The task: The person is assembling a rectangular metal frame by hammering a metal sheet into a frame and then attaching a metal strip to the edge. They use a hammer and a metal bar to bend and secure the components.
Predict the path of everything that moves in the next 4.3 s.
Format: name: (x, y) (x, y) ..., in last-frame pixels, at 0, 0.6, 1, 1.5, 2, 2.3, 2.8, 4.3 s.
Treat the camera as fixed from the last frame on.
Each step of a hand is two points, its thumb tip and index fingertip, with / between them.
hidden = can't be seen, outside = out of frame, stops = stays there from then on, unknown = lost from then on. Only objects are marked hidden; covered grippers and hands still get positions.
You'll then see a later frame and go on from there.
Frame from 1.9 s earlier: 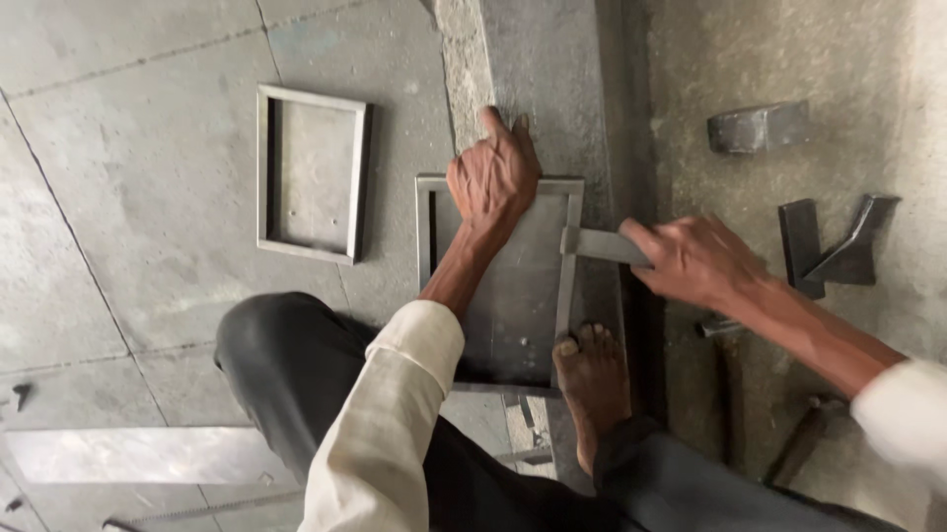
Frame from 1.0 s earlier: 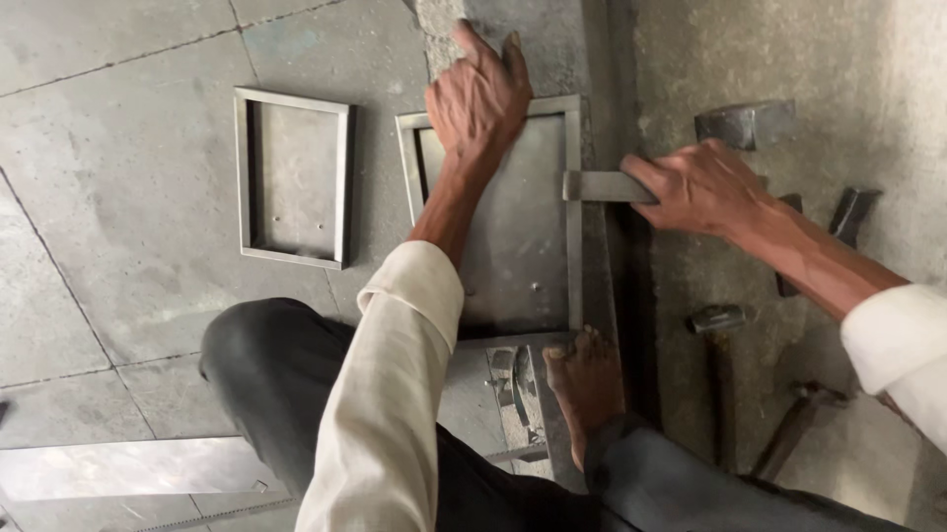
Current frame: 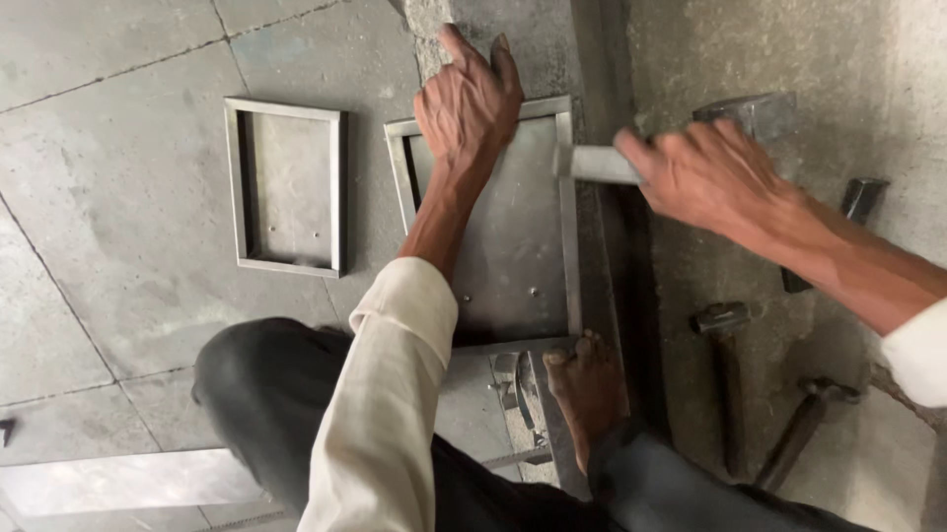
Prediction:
large rectangular metal tray: (493, 225) (503, 220) (499, 223) (486, 199) (486, 212) (489, 210) (488, 218) (493, 201)
flat metal strip with hooked end: (654, 167) (654, 174) (651, 194) (652, 205) (661, 220) (651, 216) (656, 265) (668, 251)
left hand: (502, 53)/(448, 42) (505, 35)/(443, 19) (506, 50)/(459, 42) (501, 44)/(471, 47) (471, 73)/(445, 123) (480, 77)/(459, 130) (475, 78)/(456, 123) (470, 72)/(453, 106)
right hand: (663, 186)/(638, 161) (633, 180)/(625, 148) (646, 193)/(630, 173) (659, 232)/(632, 203) (660, 208)/(625, 195) (647, 219)/(620, 205) (659, 249)/(624, 231) (656, 243)/(636, 228)

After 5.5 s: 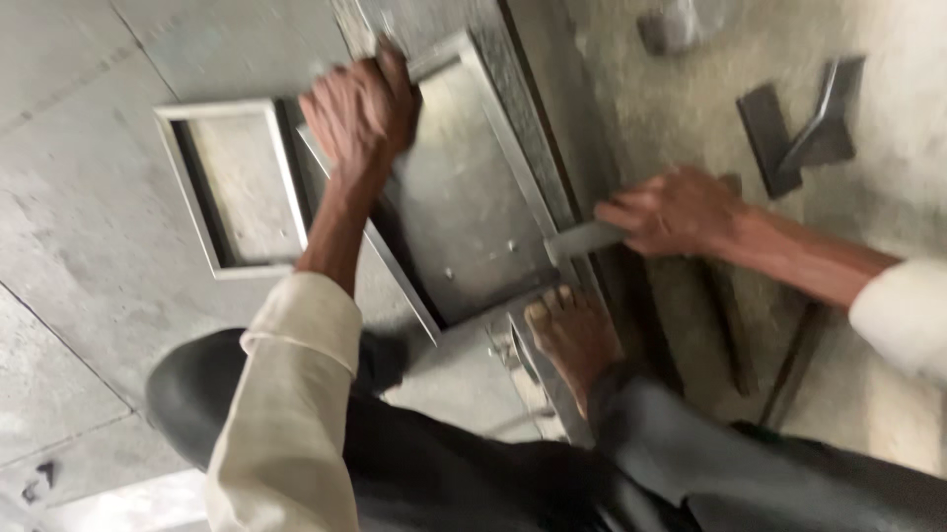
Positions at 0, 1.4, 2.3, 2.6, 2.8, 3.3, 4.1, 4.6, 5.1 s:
large rectangular metal tray: (444, 189) (463, 205) (454, 185) (459, 184) (472, 199) (465, 176) (457, 180) (421, 186) (443, 227)
flat metal strip with hooked end: (639, 222) (606, 48) (578, 95) (579, 98) (592, 115) (633, 141) (664, 249) (711, 221) (778, 248)
left hand: (390, 43)/(376, 80) (406, 52)/(391, 94) (396, 41)/(387, 85) (413, 45)/(410, 100) (417, 52)/(409, 105) (408, 48)/(394, 93) (398, 50)/(389, 91) (350, 12)/(304, 14) (567, 303)/(516, 252)
right hand: (626, 221)/(604, 202) (579, 58)/(564, 51) (554, 128)/(594, 101) (584, 123)/(622, 102) (579, 116)/(624, 101) (585, 152)/(613, 138) (613, 255)/(632, 233) (666, 170)/(680, 153) (756, 112)/(792, 50)

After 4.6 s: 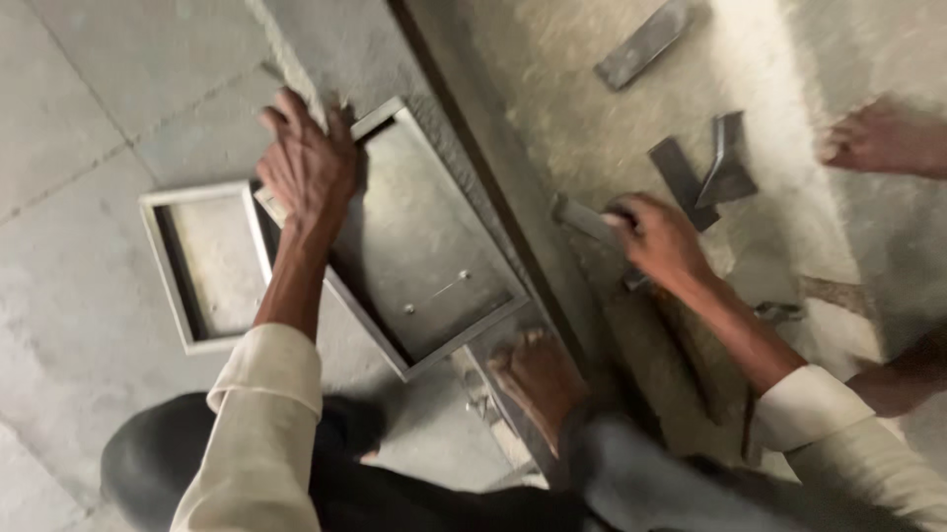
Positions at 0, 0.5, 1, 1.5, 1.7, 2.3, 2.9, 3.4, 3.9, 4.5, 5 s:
large rectangular metal tray: (400, 236) (416, 269) (386, 117) (354, 101) (363, 110) (341, 121) stops
flat metal strip with hooked end: (614, 233) (666, 244) stops
dark rectangular metal bar: (682, 183) (682, 183) (686, 219) (373, 164) (407, 153) (405, 109) (409, 121) (410, 106) (432, 106) (444, 86) (402, 125)
hammer with yellowish wooden handle: (678, 343) (678, 343) (678, 343) (678, 343) (678, 343) (657, 315) (638, 289) (626, 206) (507, 307) (496, 291) (531, 241)
left hand: (327, 98)/(290, 102) (537, 330)/(487, 287) (483, 164)/(459, 149) (391, 155)/(383, 164) (400, 128)/(387, 148) (425, 129)/(414, 148) (418, 129)/(412, 148) (418, 128)/(411, 141) (425, 106)/(419, 126) (447, 116)/(431, 127) (415, 133)/(415, 155)
right hand: (615, 204)/(627, 188) (691, 148)/(709, 94) (663, 213)/(692, 175) (485, 209)/(498, 135) (465, 232)/(478, 164) (581, 253)/(597, 213) (616, 310)/(617, 291) (576, 243)/(583, 239) (502, 290)/(516, 265) (485, 295)/(495, 277) (512, 261)/(532, 223)

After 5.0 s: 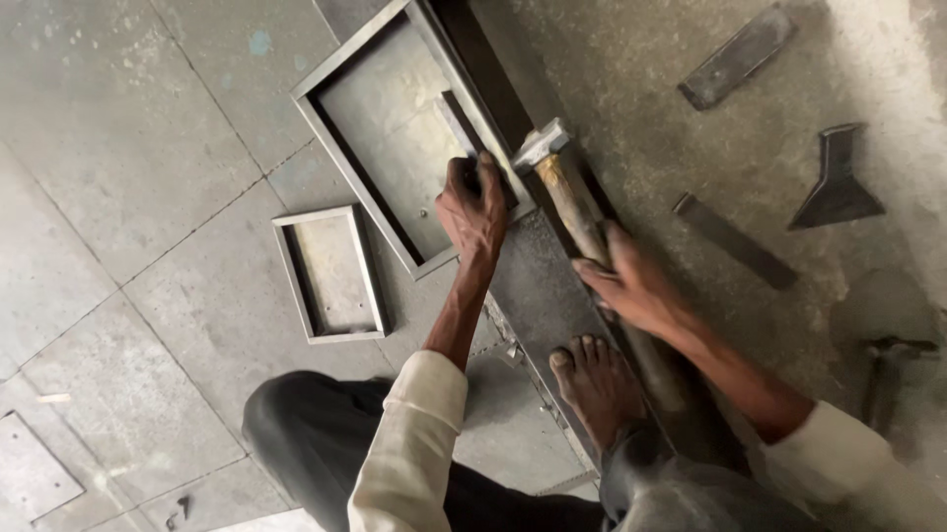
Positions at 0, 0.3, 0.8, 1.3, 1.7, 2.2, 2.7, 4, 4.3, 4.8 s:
large rectangular metal tray: (414, 136) (414, 136) (414, 136) (414, 136) (414, 136) (432, 181) (469, 250) (479, 256) (463, 274) (497, 267)
dark rectangular metal bar: (473, 148) (478, 159) (485, 151) (495, 161) (474, 168) (741, 283) (786, 329) stops
hammer with yellowish wooden handle: (595, 254) (642, 271) (678, 265) (613, 323) (742, 360) (740, 372) (751, 343) (576, 42) (564, 139) (743, 338)
left hand: (484, 154)/(484, 174) (487, 156)/(483, 171) (498, 170)/(494, 178) (498, 166)/(496, 180) (481, 173)/(485, 194) (485, 194)/(455, 162) (467, 146)/(455, 134) (486, 191)/(468, 180) (479, 191)/(462, 182) (409, 219)/(425, 217)
right hand: (576, 274)/(597, 237) (619, 281)/(629, 260) (645, 287)/(656, 296) (618, 330)/(621, 312) (734, 351)/(756, 350) (717, 284)/(735, 261) (727, 365)/(753, 348) (611, 102)/(579, 55) (606, 166)/(568, 120) (739, 314)/(770, 297)

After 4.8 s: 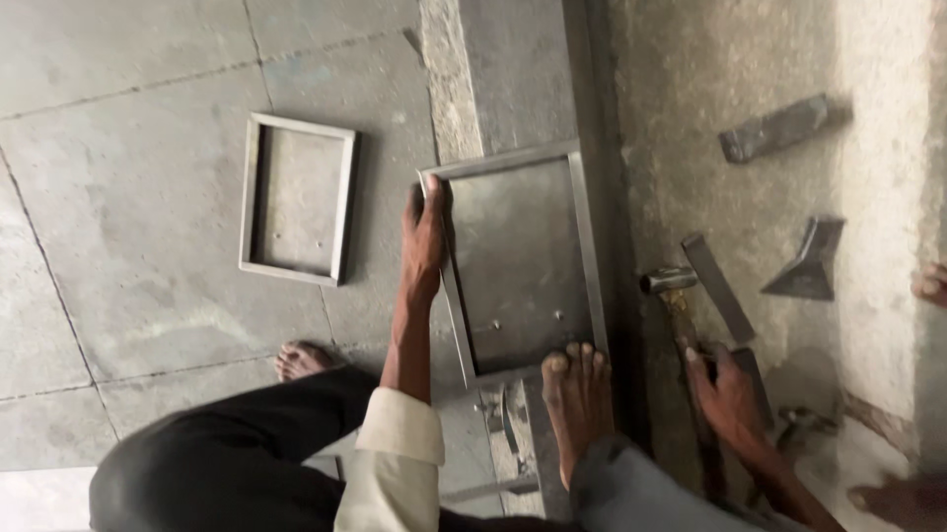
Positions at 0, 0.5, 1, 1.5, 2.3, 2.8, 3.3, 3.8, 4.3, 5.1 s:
large rectangular metal tray: (516, 262) (527, 254) (527, 254) (527, 254) (527, 254) (527, 254) (535, 256) (494, 186) (527, 196) (581, 229)
dark rectangular metal bar: (752, 387) (753, 354) (551, 227) (580, 211) (580, 205) (664, 306) (768, 432) stops
hammer with yellowish wooden handle: (695, 372) (693, 369) (693, 369) (709, 301) (703, 270) (750, 356) (731, 395) (731, 395) (735, 397) (764, 369)
left hand: (425, 184)/(432, 184) (576, 201)/(570, 193) (556, 216)/(535, 234) (584, 222)/(552, 228) (575, 222)/(555, 226) (459, 165)/(469, 177) (447, 200)/(450, 205) (529, 126)/(549, 111) (584, 220)/(638, 198) (670, 345)/(657, 332)
right hand: (691, 349)/(713, 339) (733, 357)/(754, 336) (688, 333)/(716, 301) (693, 307)/(707, 263) (672, 278)/(675, 255) (722, 356)/(756, 314) (737, 281)/(765, 247) (709, 263)/(730, 230) (720, 356)/(752, 341) (720, 365)/(724, 352)

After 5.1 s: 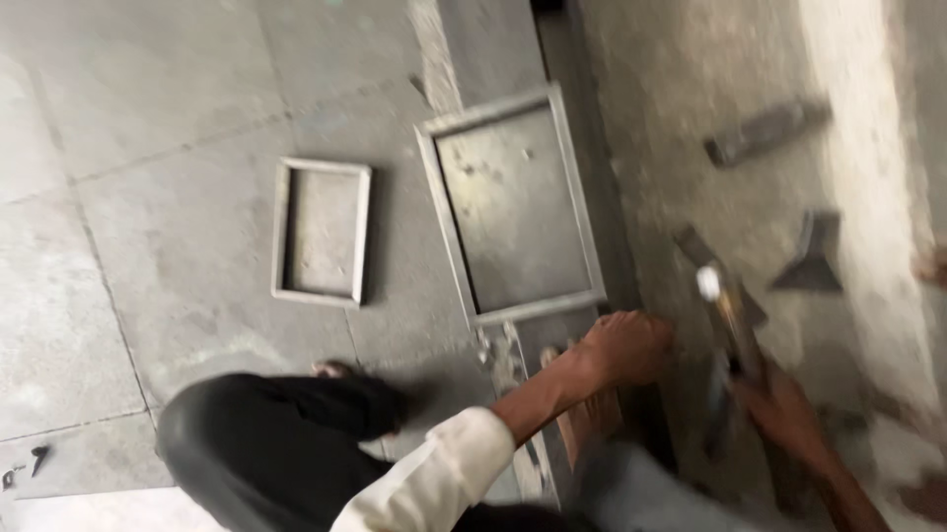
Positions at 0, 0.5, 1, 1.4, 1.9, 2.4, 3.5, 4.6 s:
large rectangular metal tray: (512, 207) (512, 207) (512, 207) (512, 207) (512, 207) (512, 207) (497, 160) (517, 162)
flat metal strip with hooked end: (716, 272) (716, 272) (716, 272) (716, 272) (716, 272) (716, 272) (623, 267) (601, 313)
dark rectangular metal bar: (719, 406) (562, 244) (589, 275) (597, 276) (598, 273) (704, 383) (704, 383) hidden
hammer with yellowish wooden handle: (755, 377) (726, 317) (675, 380) (678, 410) (715, 400) (782, 411) hidden (722, 383)
left hand: (668, 359)/(657, 348) (574, 244)/(565, 258) (600, 265)/(580, 281) (617, 280)/(589, 286) (616, 274)/(587, 278) (630, 311)/(613, 296) (494, 165)/(472, 169) (494, 165)/(466, 163)
right hand: (729, 387)/(735, 376) (708, 329)/(724, 323) (666, 390)/(683, 351) (680, 418)/(699, 377) (701, 421)/(711, 408) (766, 418)/(786, 388) (601, 255)/(600, 208) (575, 291)/(577, 246)

